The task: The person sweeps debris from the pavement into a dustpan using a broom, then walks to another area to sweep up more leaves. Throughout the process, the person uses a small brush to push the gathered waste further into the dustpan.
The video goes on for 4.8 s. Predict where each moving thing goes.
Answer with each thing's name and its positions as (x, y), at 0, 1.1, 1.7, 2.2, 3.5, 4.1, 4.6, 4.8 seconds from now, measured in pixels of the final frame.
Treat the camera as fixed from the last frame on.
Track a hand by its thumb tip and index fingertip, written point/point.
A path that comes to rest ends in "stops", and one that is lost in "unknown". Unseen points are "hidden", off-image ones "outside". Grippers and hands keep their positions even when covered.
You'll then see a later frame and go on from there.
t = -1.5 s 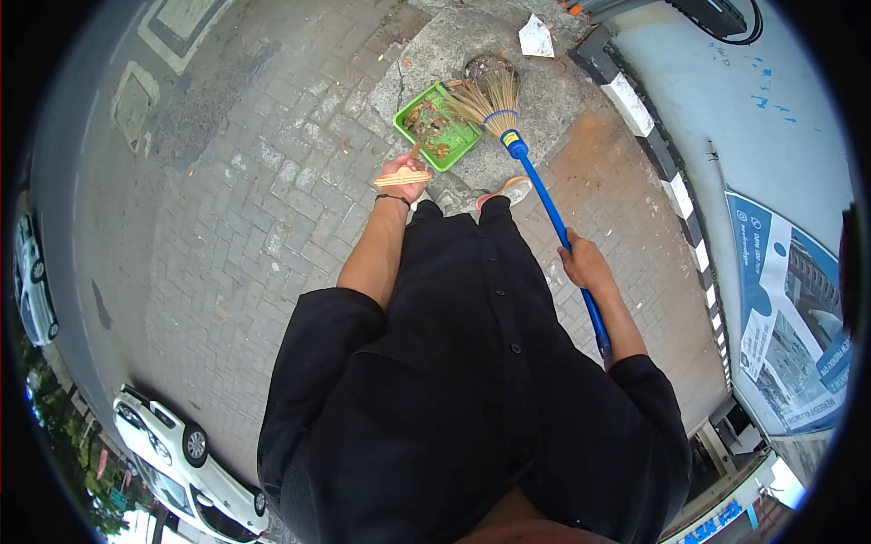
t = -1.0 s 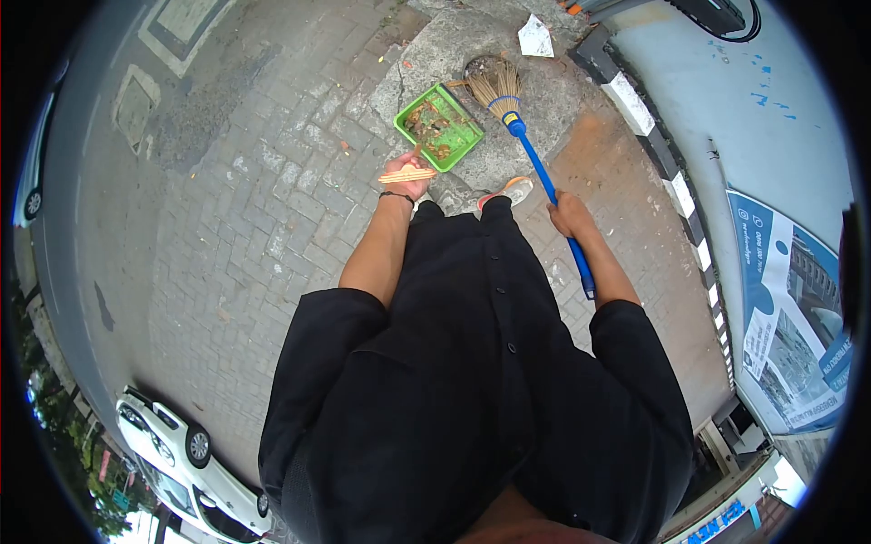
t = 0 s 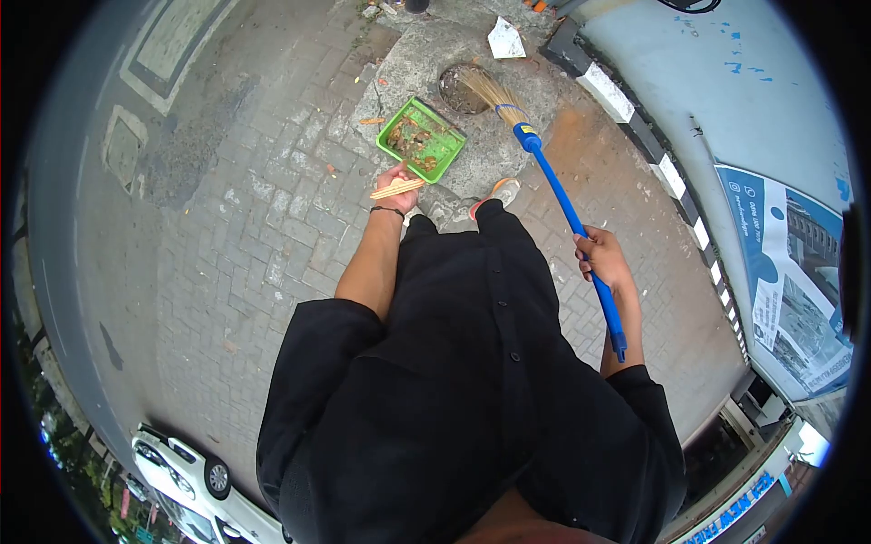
straw broom with blue handle: (546, 167) (632, 123) (555, 150) (569, 234) (583, 256) (574, 268) (505, 353) (514, 351)
green dustpan with long orange handle: (421, 140) (493, 142) (456, 157) (416, 210) (434, 242) (404, 271) (375, 284) (370, 288)
left hand: (401, 164)/(400, 169) (445, 181)/(462, 178) (409, 213)/(425, 211) (388, 249)/(389, 251) (375, 292)/(392, 285) (363, 302)/(366, 305) (350, 304)/(349, 308) (342, 308)/(341, 312)
right hand: (576, 238)/(575, 242) (644, 173)/(642, 187) (566, 188)/(570, 197) (577, 297)/(573, 312) (580, 296)/(582, 294) (569, 302)/(574, 298) (516, 403)/(519, 403) (511, 387)/(514, 389)

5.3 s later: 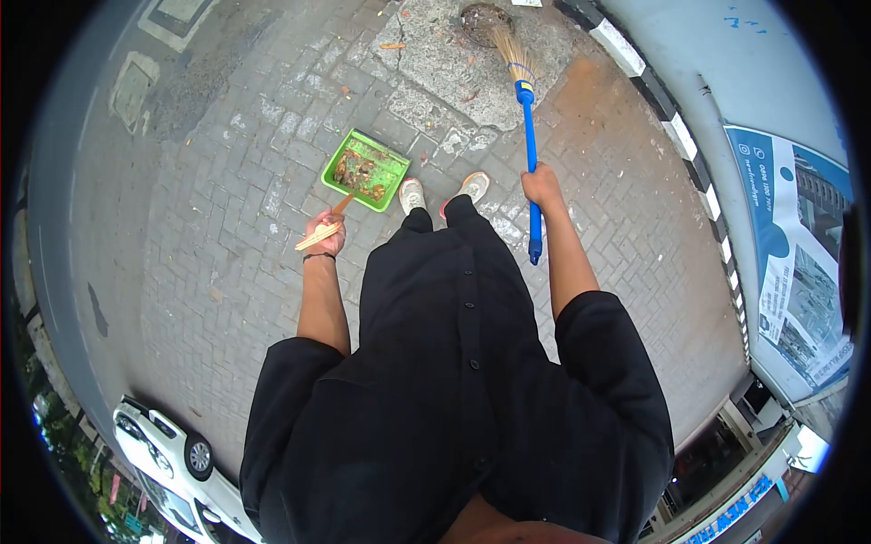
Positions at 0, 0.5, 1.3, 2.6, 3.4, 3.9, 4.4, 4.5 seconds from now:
straw broom with blue handle: (529, 124) (516, 173) (496, 63) (494, 174) (511, 171) (531, 194) (599, 177) (597, 175)
green dustpan with long orange handle: (365, 171) (335, 190) (402, 147) (368, 315) (435, 334) (524, 335) (536, 314) (532, 309)
left hand: (328, 208)/(330, 213) (322, 228)/(323, 231) (377, 239)/(390, 231) (383, 312)/(384, 314) (423, 345)/(429, 335) (479, 352)/(483, 354) (498, 325)/(504, 319) (499, 318)/(505, 312)
right hand: (528, 175)/(532, 176) (548, 243)/(557, 251) (530, 100)/(537, 119) (554, 204)/(568, 216) (562, 181)/(571, 177) (589, 197)/(596, 193) (648, 192)/(655, 188) (650, 193)/(658, 191)

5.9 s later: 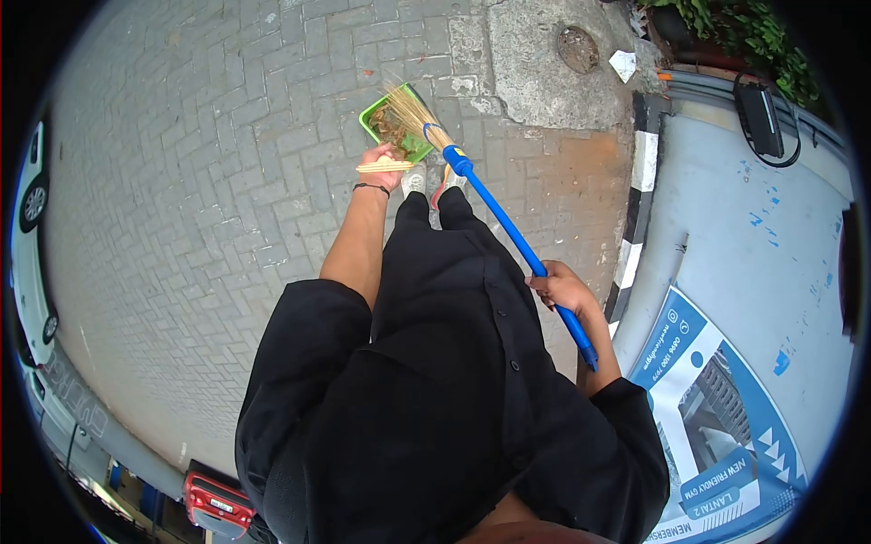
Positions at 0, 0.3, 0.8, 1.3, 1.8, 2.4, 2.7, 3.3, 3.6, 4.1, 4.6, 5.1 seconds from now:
straw broom with blue handle: (483, 193) (482, 110) (430, 199) (401, 181) (460, 195) (539, 248) (554, 263) (558, 281) (556, 285) (536, 282) (475, 268) (468, 269)
green dustpan with long orange handle: (396, 126) (385, 134) (359, 151) (357, 166) stops
left hand: (390, 144)/(385, 146) (360, 181)/(365, 181) (333, 199)/(333, 198) (332, 227)/(331, 227) (322, 244)/(332, 240) (207, 339)/(195, 322) outside (670, 532)/(675, 523) outside/(668, 534) outside outside (255, 222)/(264, 230)
right hand: (530, 281)/(538, 285) (506, 176)/(513, 177) (508, 266)/(520, 264) (456, 227)/(462, 220) (507, 262)/(518, 262) (539, 282)/(544, 285) (548, 296)/(552, 298) (552, 305)/(554, 300) (546, 310)/(550, 309) (528, 295)/(528, 301) (457, 275)/(465, 286) (453, 274)/(458, 284)

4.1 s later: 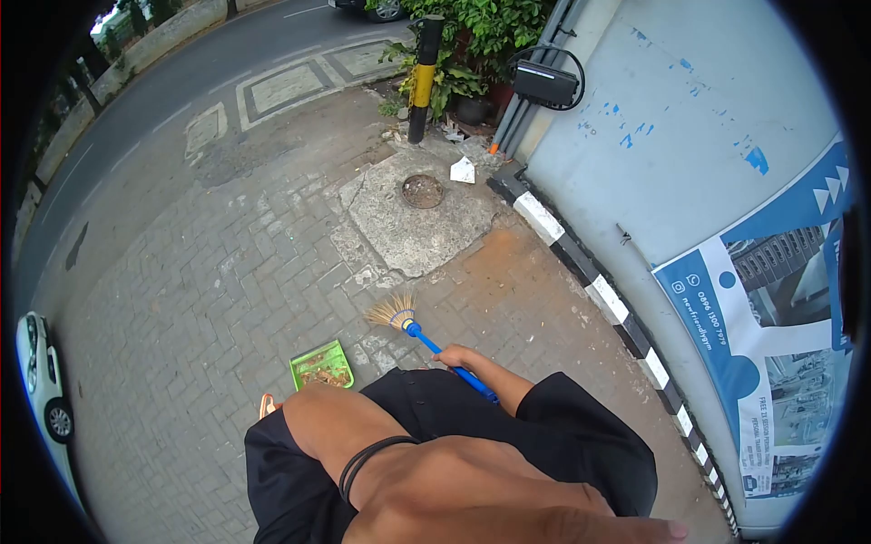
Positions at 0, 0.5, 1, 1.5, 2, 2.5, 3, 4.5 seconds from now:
straw broom with blue handle: (430, 344) (385, 369) (379, 373) (370, 366) (367, 353) (327, 267) (300, 198) (186, 122)
green dustpan with long orange handle: (321, 370) (321, 370) (321, 370) (319, 373) (308, 366) (257, 318) (205, 253) (228, 219)
right hand: (431, 357)/(442, 366) (376, 383)/(389, 389) (371, 383)/(381, 390) (370, 375)/(376, 382) (373, 356)/(378, 366) (349, 308)/(352, 312) (306, 205)/(307, 204) (197, 111)/(199, 113)

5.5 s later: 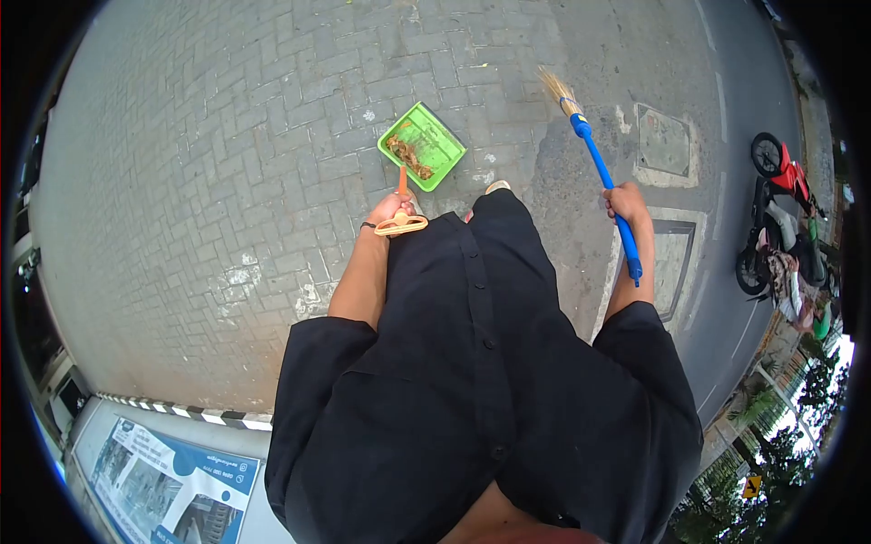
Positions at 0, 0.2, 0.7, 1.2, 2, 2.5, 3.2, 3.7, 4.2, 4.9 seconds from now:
straw broom with blue handle: (596, 156) (617, 141) (584, 74) (583, 67) (560, 86) (519, 50) (504, 61) (507, 46) outside outside
green dustpan with long orange handle: (422, 147) (423, 119) (463, 69) (455, 66) (436, 61) (416, 65) (402, 72) (399, 49) outside outside
left hand: (410, 197)/(411, 198) (407, 166)/(407, 167) (448, 96)/(450, 99) (432, 92)/(438, 92) (409, 88)/(411, 91) (400, 90)/(404, 92) (390, 95)/(398, 94) (405, 59)/(401, 59) outside outside
right hand: (605, 192)/(609, 203) (625, 174)/(628, 182) (590, 102)/(593, 107) (623, 103)/(625, 111) (596, 128)/(600, 136) (529, 87)/(539, 95) (523, 95)/(532, 96) (535, 84)/(543, 92) (589, 2)/(592, 7) outside

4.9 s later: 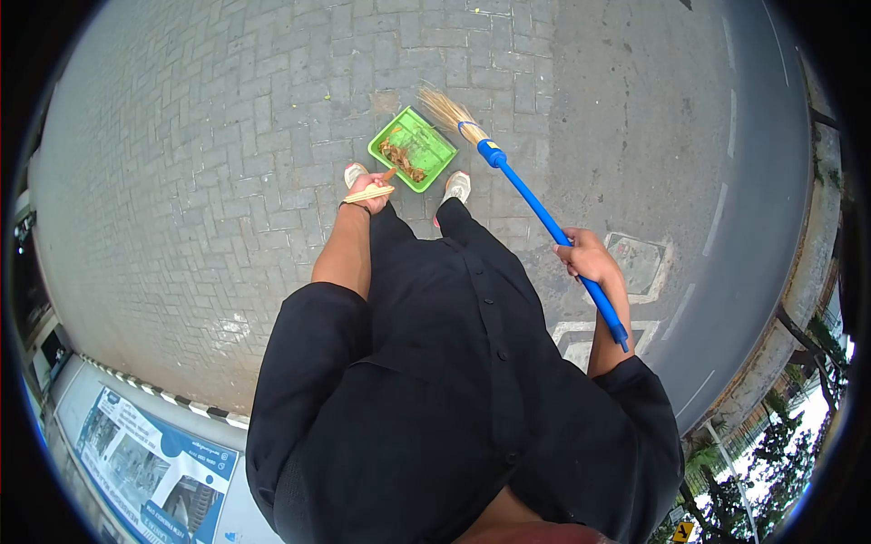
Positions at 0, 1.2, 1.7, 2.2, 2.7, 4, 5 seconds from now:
straw broom with blue handle: (523, 189) (306, 89) (245, 155) (212, 140) (231, 155) (501, 55) outside
green dustpan with long orange handle: (412, 150) (255, 150) (228, 174) (229, 183) (227, 192) (275, 82) outside
left hand: (381, 173)/(386, 173) (254, 194)/(253, 197) (225, 198)/(228, 197) (227, 210)/(230, 206) (228, 219)/(232, 215) (247, 117)/(247, 119) outside
right hand: (559, 250)/(560, 250) (327, 130)/(347, 128) (263, 173)/(277, 164) (226, 150)/(237, 145) (250, 155)/(257, 144) (495, 70)/(504, 81) outside

